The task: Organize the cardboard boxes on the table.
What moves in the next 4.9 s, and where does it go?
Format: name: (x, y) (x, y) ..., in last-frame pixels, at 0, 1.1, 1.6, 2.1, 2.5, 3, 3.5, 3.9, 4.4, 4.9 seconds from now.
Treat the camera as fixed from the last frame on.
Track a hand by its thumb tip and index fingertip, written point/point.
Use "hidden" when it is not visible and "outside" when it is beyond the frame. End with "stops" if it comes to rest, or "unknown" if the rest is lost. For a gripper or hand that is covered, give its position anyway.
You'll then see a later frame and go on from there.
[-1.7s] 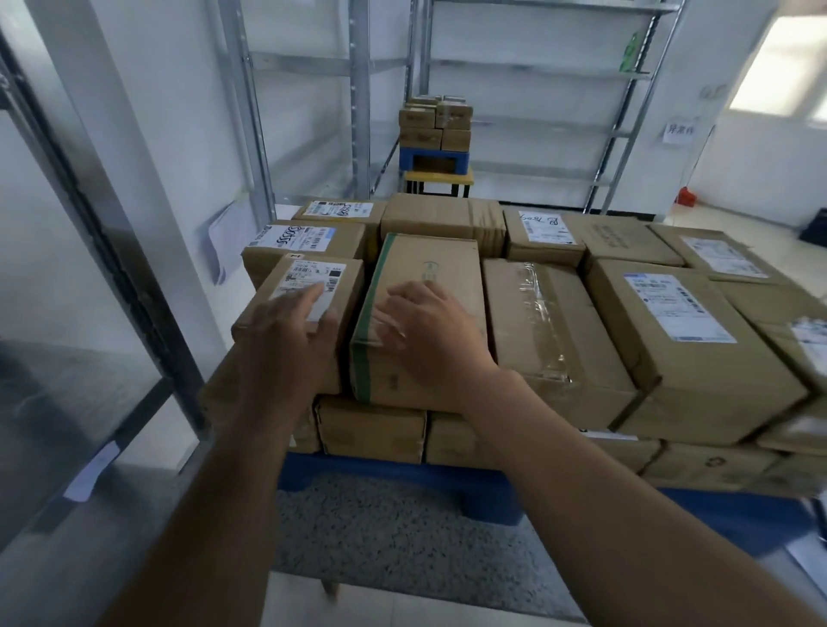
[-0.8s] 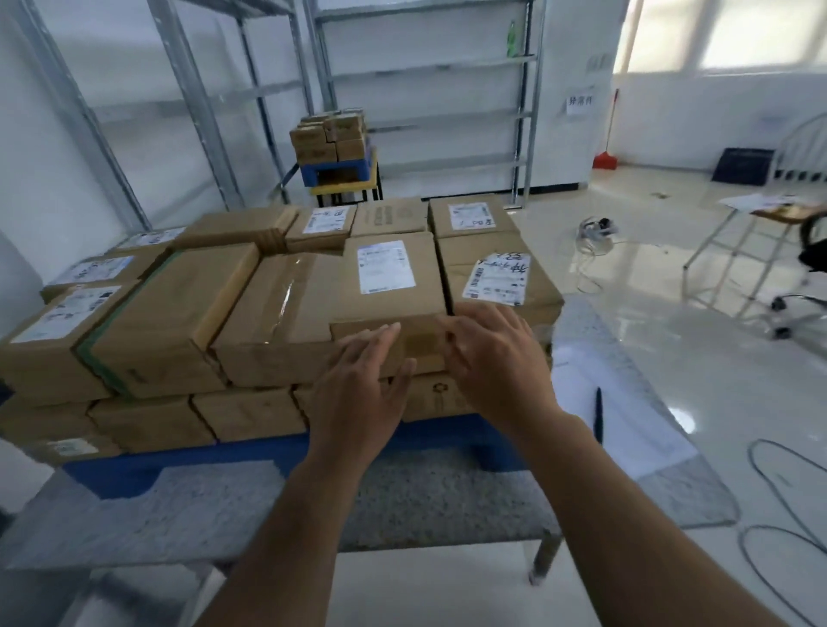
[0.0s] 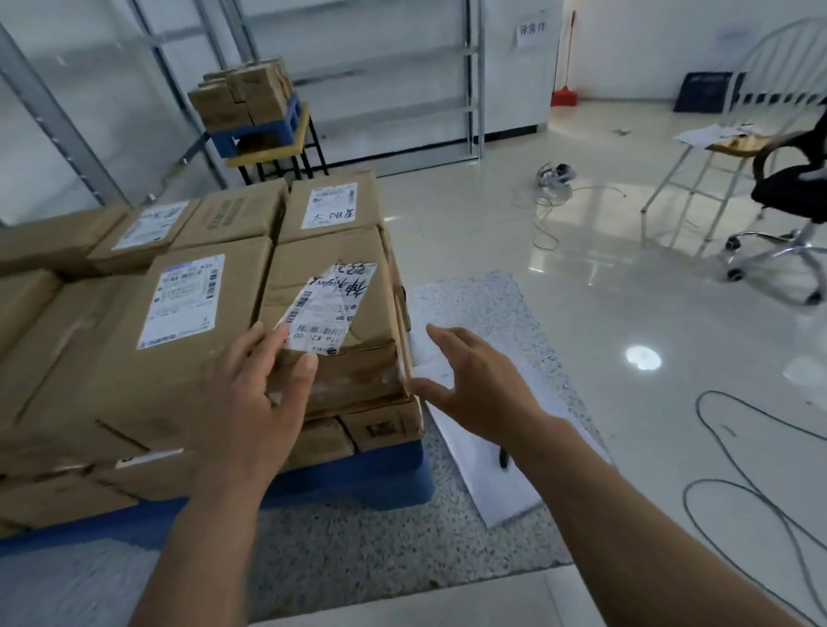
left hand: (307, 354)/(285, 321) (412, 244)/(360, 219) (420, 214)/(377, 200) (394, 220)/(352, 203) (377, 228)/(344, 209) (382, 224)/(340, 205) (373, 236)/(327, 223) (376, 226)/(334, 219) (381, 214)/(333, 222) (352, 179)/(321, 181)
right hand: (405, 372)/(423, 311) (466, 296)/(451, 287) (474, 266)/(457, 262) (422, 274)/(417, 273) (397, 287)/(396, 292) (401, 255)/(402, 256) (381, 228)/(374, 226) (382, 229)/(381, 228) (383, 230)/(383, 231) (373, 207)/(353, 211)

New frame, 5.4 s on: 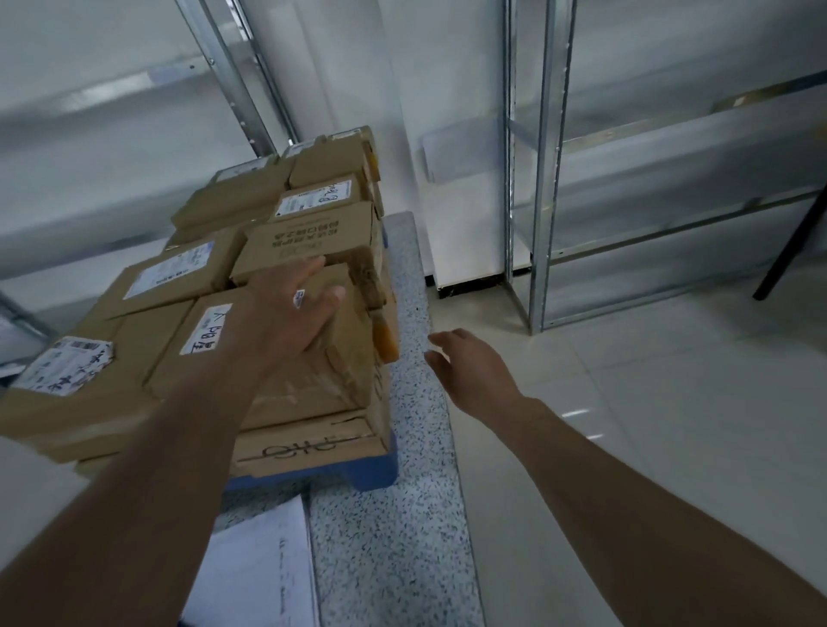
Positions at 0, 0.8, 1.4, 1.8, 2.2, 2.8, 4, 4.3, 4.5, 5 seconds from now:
flat cardboard box with black OIO lettering: (317, 440) (317, 440) (317, 440) (317, 440) (317, 440) (317, 440) (347, 419) (347, 420) stops
cardboard box with orange end: (385, 330) (385, 330) (393, 314) (381, 313) (379, 309) (369, 312) (362, 323) stops
left hand: (341, 284)/(323, 250) (346, 244)/(320, 224) (366, 244)/(328, 239) (347, 256)/(312, 249) (347, 249)/(309, 251) (353, 250)/(302, 248) (327, 260)/(298, 250) (327, 260)/(298, 254) (320, 241)/(294, 232) (354, 186)/(335, 181)
right hand: (428, 347)/(429, 327) (383, 275)/(381, 287) (390, 299)/(389, 300) (374, 308)/(375, 314) (375, 309)/(378, 314) (375, 323)/(376, 328) (369, 412)/(378, 410) (373, 406)/(384, 402) (391, 354)/(401, 352) (387, 264)/(385, 270)

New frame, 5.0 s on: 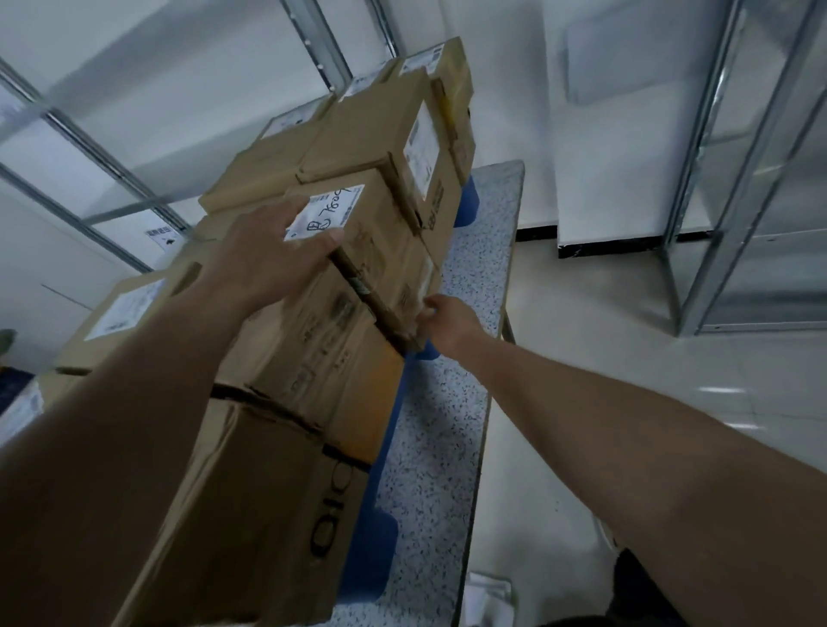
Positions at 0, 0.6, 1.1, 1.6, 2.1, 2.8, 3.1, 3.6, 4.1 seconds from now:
small cardboard box with white tape strip: (413, 295) (407, 297) (402, 315) stops
left hand: (342, 222)/(327, 200) (335, 237)/(314, 208) (348, 160)/(321, 133) (390, 147)/(357, 124) (374, 156)/(343, 136) (390, 84)/(364, 55) (427, 42)/(413, 20) (438, 66)/(421, 63) (433, 70)/(416, 74)
right hand: (422, 307)/(426, 305) (399, 319)/(412, 307) (440, 267)/(452, 274) (430, 217)/(429, 227) (429, 234)/(427, 234) (463, 174)/(467, 186) (474, 113)/(479, 120) (456, 98)/(454, 106) (472, 120)/(472, 126)

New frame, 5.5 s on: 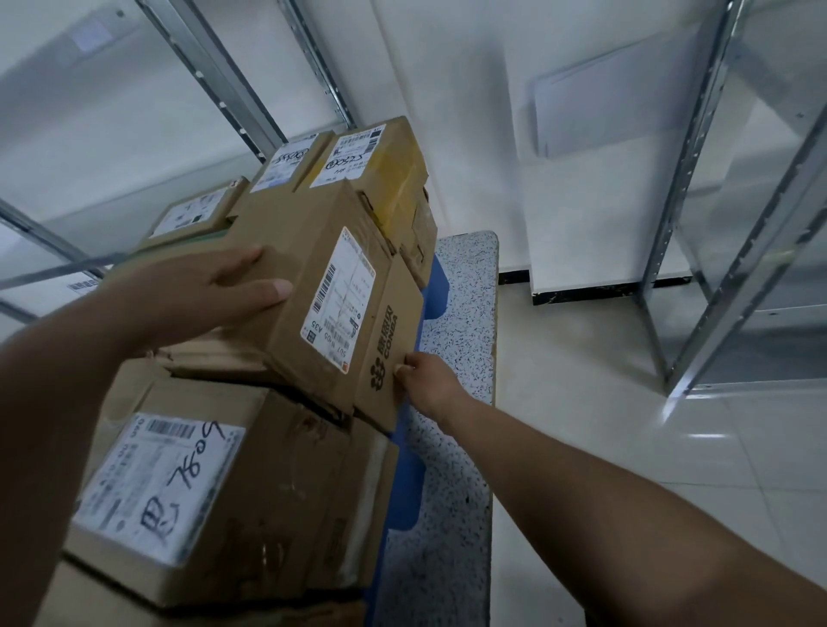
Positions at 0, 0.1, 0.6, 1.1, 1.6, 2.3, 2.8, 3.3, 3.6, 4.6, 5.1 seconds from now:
small cardboard box with white tape strip: (355, 507) (355, 507) (355, 507) (362, 485) (352, 506) (352, 506) (352, 506) (352, 506) (352, 506) (352, 506) hidden
left hand: (288, 284)/(272, 239) (288, 285)/(273, 239) (276, 287)/(252, 248) (178, 558)/(168, 428) outside/(127, 480) outside outside outside outside unknown
right hand: (399, 364)/(395, 381) (399, 364)/(396, 380) (398, 381)/(402, 393) (368, 511)/(365, 510) (366, 546)/(373, 554) outside outside outside outside outside outside

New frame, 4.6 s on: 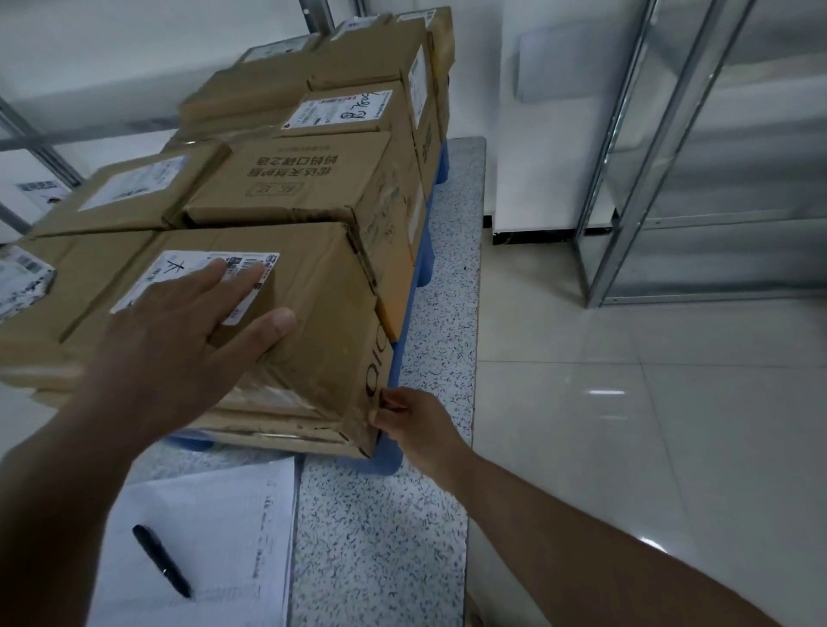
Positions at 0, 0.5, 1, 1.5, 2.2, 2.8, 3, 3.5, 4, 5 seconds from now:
flat cardboard box with black OIO lettering: (342, 414) (300, 416) (300, 416) (300, 416) (281, 429) (272, 431) (272, 431) (272, 431) (272, 431) hidden
left hand: (282, 312)/(257, 252) (185, 409)/(173, 334) outside outside/(163, 587) (163, 420)/(174, 431) (138, 447)/(148, 462) (128, 498)/(142, 480) (10, 564)/(18, 525) outside outside
right hand: (366, 416)/(387, 432) (410, 471)/(402, 479) outside/(382, 571) (325, 577)/(356, 519) (347, 435)/(368, 436) (343, 449)/(380, 418) (284, 500)/(306, 482) (117, 534)/(124, 528) outside outside

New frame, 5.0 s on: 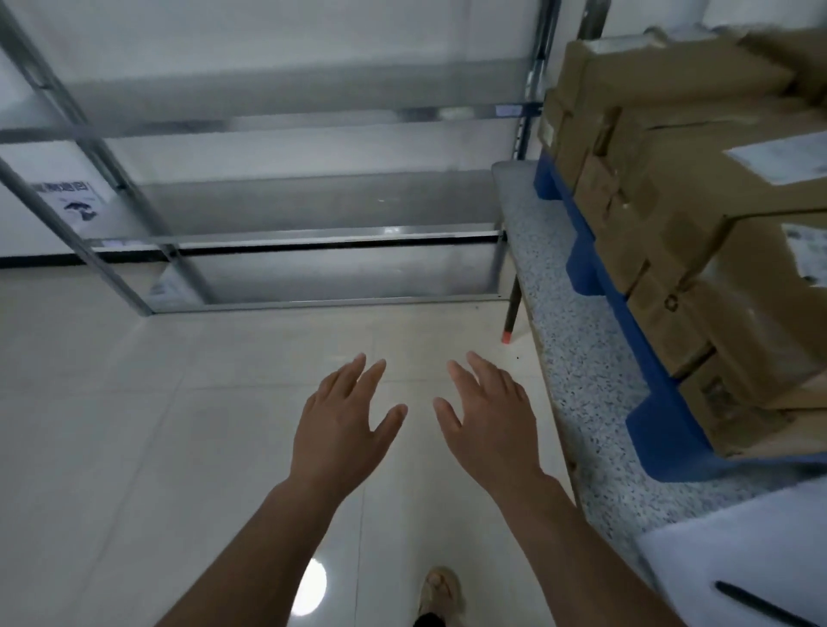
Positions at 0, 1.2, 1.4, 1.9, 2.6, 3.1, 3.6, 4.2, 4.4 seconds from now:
left hand: (405, 407)/(379, 359) (402, 200)/(408, 193) (425, 182)/(437, 171) (501, 147)/(510, 126) (536, 82)/(547, 82) (557, 92)/(565, 101) (563, 90)/(573, 96) stops
right hand: (444, 402)/(459, 371) (430, 236)/(455, 217) (449, 225)/(471, 207) (512, 186)/(534, 169) (533, 132)/(547, 137) (551, 155)/(565, 158) (558, 164)/(576, 158) (560, 160)/(580, 153) (560, 160)/(580, 152)

